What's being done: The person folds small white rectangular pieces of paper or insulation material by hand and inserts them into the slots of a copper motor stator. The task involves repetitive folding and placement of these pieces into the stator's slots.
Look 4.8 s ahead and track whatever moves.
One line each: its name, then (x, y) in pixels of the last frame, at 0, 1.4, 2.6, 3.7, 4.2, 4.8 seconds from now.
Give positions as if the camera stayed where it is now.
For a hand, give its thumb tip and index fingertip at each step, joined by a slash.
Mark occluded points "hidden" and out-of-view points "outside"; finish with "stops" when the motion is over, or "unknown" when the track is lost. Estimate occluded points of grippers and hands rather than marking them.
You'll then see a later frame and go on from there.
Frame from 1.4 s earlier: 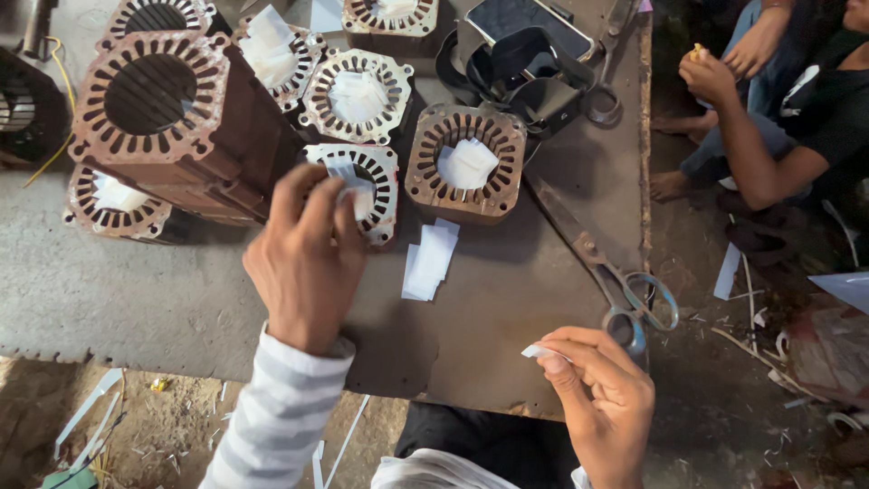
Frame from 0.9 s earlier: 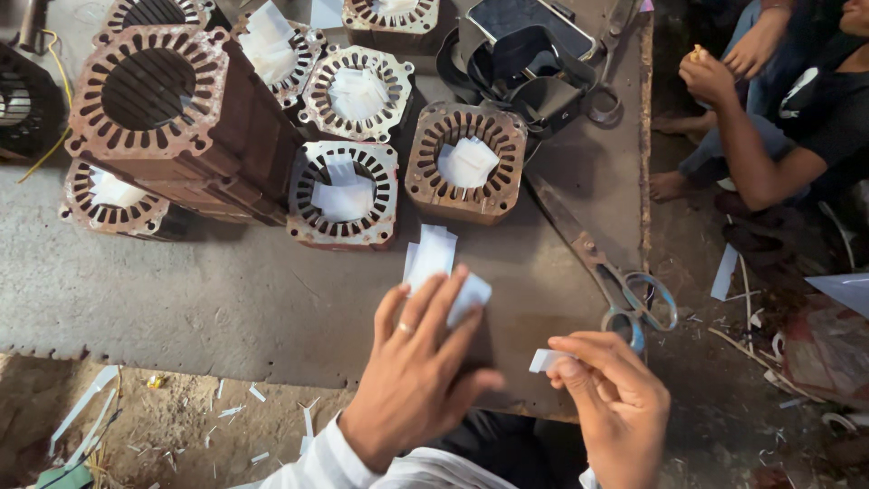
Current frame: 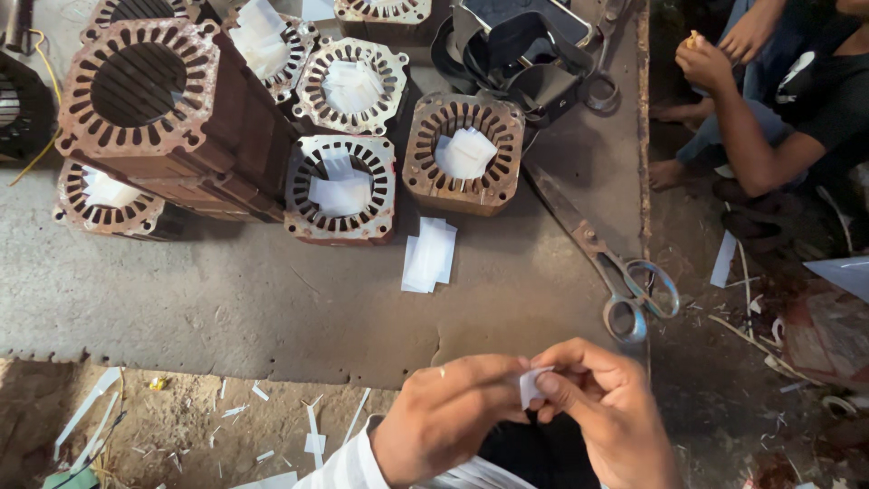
small folded white template strip: (538, 382) (547, 380) (546, 414) (549, 338) (558, 342) (516, 401)
white insulation paper piece: (530, 387) (540, 380) (543, 417) (354, 177) (349, 185) (349, 185)
white insulation paper piece: hidden hidden hidden hidden (454, 285) (504, 380)
left hand: (520, 411)/(528, 383) (533, 376)/(536, 366) (528, 411)/(532, 408) (351, 175)/(343, 161) (492, 349)/(458, 285) (478, 409)/(487, 403)
right hand: (538, 375)/(532, 367) (575, 388)/(550, 376) (566, 416)/(562, 405) (559, 337)/(559, 325) (571, 340)/(570, 323) (530, 390)/(525, 388)

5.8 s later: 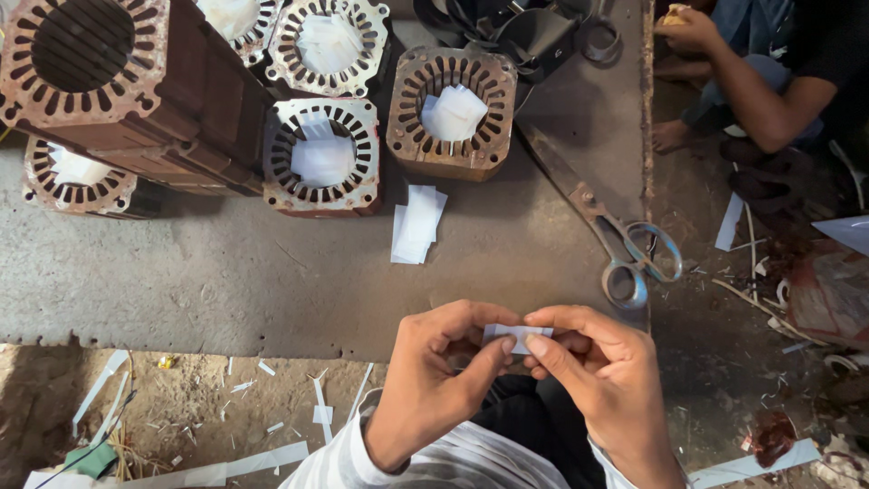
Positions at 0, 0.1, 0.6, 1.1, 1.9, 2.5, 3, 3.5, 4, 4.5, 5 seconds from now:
small folded white template strip: (521, 341) (522, 341) (532, 359) (533, 367) (540, 388) (528, 328) (532, 316) (544, 318) (524, 351) (512, 378) (528, 347)
white insulation paper piece: (517, 337) (516, 337) (528, 357) (531, 367) (539, 390) (504, 320) (318, 158) stops
white insulation paper piece: hidden hidden hidden hidden hidden hidden hidden (443, 265) (448, 328) (495, 362) (521, 337)
left hand: (508, 344)/(513, 324) (510, 343)/(514, 325) (518, 355)/(522, 344) (530, 364)/(534, 355) (519, 383)/(524, 380) (467, 328)/(481, 304) (304, 146)/(296, 136) (479, 332)/(447, 267) (419, 382)/(433, 355) (439, 388)/(465, 373) (522, 351)/(526, 319)
right hand: (536, 342)/(529, 323) (534, 344)/(529, 323) (562, 365)/(535, 354) (555, 368)/(546, 366) (559, 390)/(555, 379) (545, 327)/(543, 314) (543, 313)/(543, 301) (556, 319)/(553, 303) (541, 344)/(534, 339) (529, 356)/(524, 354) (539, 348)/(534, 323)

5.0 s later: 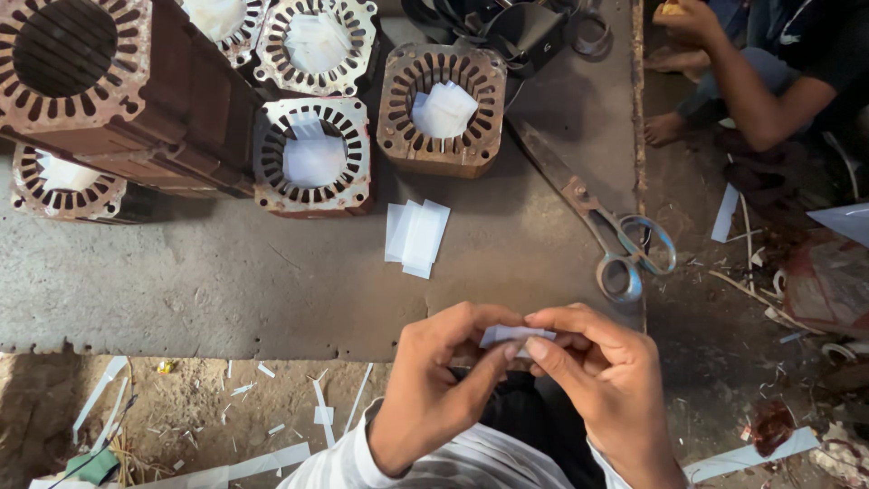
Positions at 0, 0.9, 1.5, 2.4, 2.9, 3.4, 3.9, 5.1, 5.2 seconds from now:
small folded white template strip: (523, 345) (522, 348) (528, 372) (531, 387) (531, 337) (571, 297) (549, 305) (521, 340) (520, 337)
white insulation paper piece: (516, 336) (515, 347) (523, 372) (529, 387) (516, 337) (309, 150) (313, 157) stops
white insulation paper piece: hidden hidden hidden hidden hidden (425, 235) (430, 233) (515, 337) (515, 334)
left hand: (517, 350)/(520, 318) (506, 343)/(506, 330) (521, 374)/(523, 363) (513, 385)/(515, 381) (486, 341)/(498, 322) (304, 147)/(297, 128) (472, 309)/(435, 236) (515, 349)/(515, 310) (510, 340)/(516, 317)
right hand: (535, 346)/(529, 321) (555, 351)/(528, 338) (547, 377)/(540, 370) (547, 387)/(545, 372) (539, 338)/(534, 323) (571, 300)/(555, 293) (563, 301)/(558, 279) (537, 339)/(532, 318) (537, 340)/(535, 316)

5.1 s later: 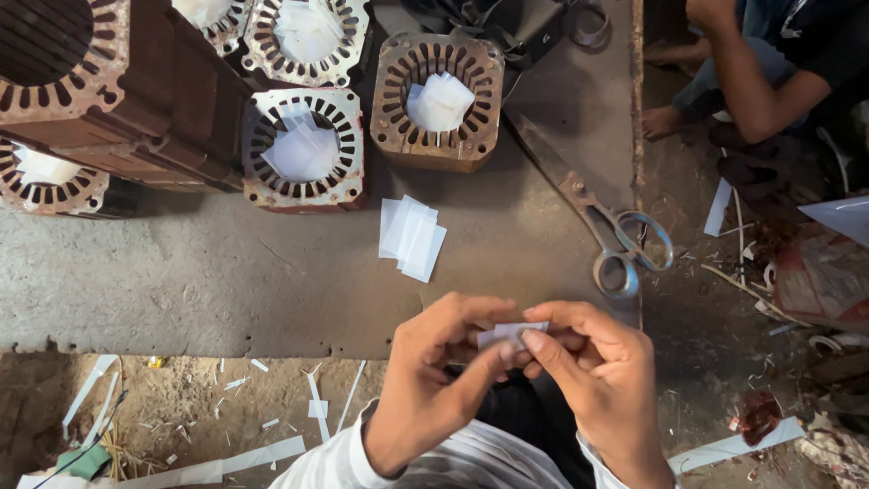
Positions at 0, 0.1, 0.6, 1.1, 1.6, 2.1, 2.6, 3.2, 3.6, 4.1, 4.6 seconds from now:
small folded white template strip: (516, 337) (516, 334) (513, 335) (522, 348) (527, 361) (540, 386) (529, 377) (541, 306) (539, 301) (545, 306) (511, 367)
white insulation paper piece: (511, 334) (510, 330) (509, 334) (518, 347) (523, 360) (532, 386) (523, 376) (435, 243) (312, 142) (302, 148) (302, 148)
white insulation paper piece: hidden hidden hidden hidden hidden hidden hidden hidden hidden (424, 259) (430, 365)
left hand: (510, 347)/(510, 307) (505, 338)/(512, 314) (501, 338)/(509, 319) (505, 346)/(514, 333) (526, 359)/(532, 350) (508, 393)/(531, 376) (514, 365)/(509, 370) (397, 270)/(401, 239) (296, 147)/(294, 128) (461, 326)/(429, 256) (415, 393)/(430, 371)
right hand: (533, 336)/(528, 314) (533, 336)/(530, 312) (526, 339)/(524, 318) (558, 351)/(531, 338) (549, 362)/(542, 358) (556, 381)/(549, 377) (540, 376)/(540, 364) (555, 309)/(552, 299) (548, 305)/(548, 295) (562, 308)/(559, 290) (524, 365)/(523, 359)

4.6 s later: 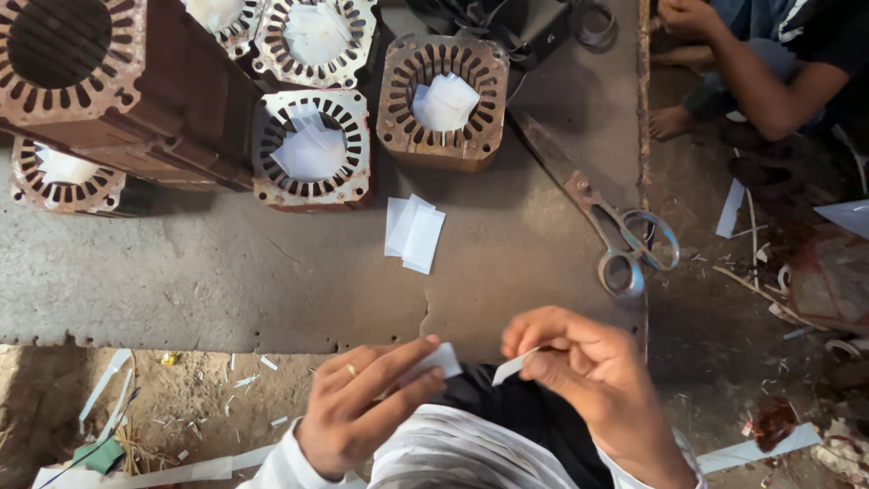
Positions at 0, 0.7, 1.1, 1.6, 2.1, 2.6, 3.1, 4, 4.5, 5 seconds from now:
small folded white template strip: (513, 367) (528, 335) (525, 336) (533, 354) (536, 363) (543, 385) (528, 358) (558, 301) (555, 305) (553, 315)
white insulation paper piece: (433, 364) (522, 332) (521, 333) (529, 351) (532, 361) (536, 385) (524, 357) (319, 151) (311, 147) (311, 147)
white insulation paper piece: hidden hidden hidden hidden hidden hidden hidden hidden (422, 230) (423, 256)
left hand: (418, 392)/(433, 369) (522, 339)/(530, 312) (516, 340)/(521, 319) (523, 347)/(524, 336) (531, 361)/(535, 355) (515, 397)/(532, 375) (512, 345)/(510, 348) (339, 177)/(339, 172) (372, 212)/(357, 191) (466, 362)/(447, 292)
right hand: (526, 364)/(525, 359) (547, 336)/(541, 312) (540, 337)/(534, 317) (567, 358)/(539, 347) (554, 362)/(548, 358) (559, 382)/(552, 375) (520, 385)/(535, 354) (564, 305)/(558, 290) (559, 310)/(561, 287) (561, 315)/(559, 294)

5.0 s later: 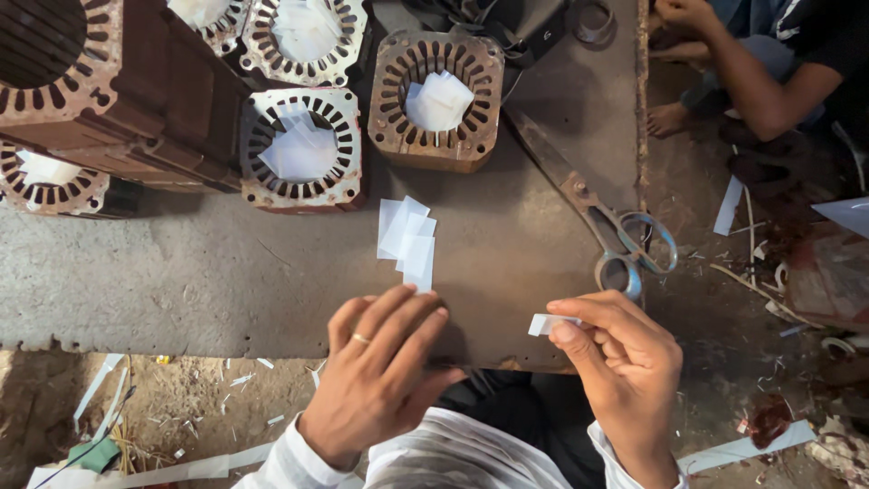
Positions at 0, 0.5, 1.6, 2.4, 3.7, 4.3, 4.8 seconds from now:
small folded white template strip: (551, 325) (542, 336) (522, 341) (533, 363) (536, 395) (514, 331) (534, 301)
white insulation paper piece: (418, 266) (455, 345) (518, 338) (529, 362) (532, 395) (494, 333) (445, 277)
left hand: (463, 373)/(443, 303) (419, 394)/(443, 355) (511, 346)/(517, 327) (524, 360)/(525, 356) (517, 396)/(519, 388) (442, 316)/(452, 296) (423, 288)/(429, 259)
right hand: (560, 324)/(557, 303) (558, 340)/(544, 321) (539, 344)/(532, 321) (563, 375)/(541, 358) (554, 396)/(553, 379) (535, 329)/(519, 314) (536, 302)/(535, 279)

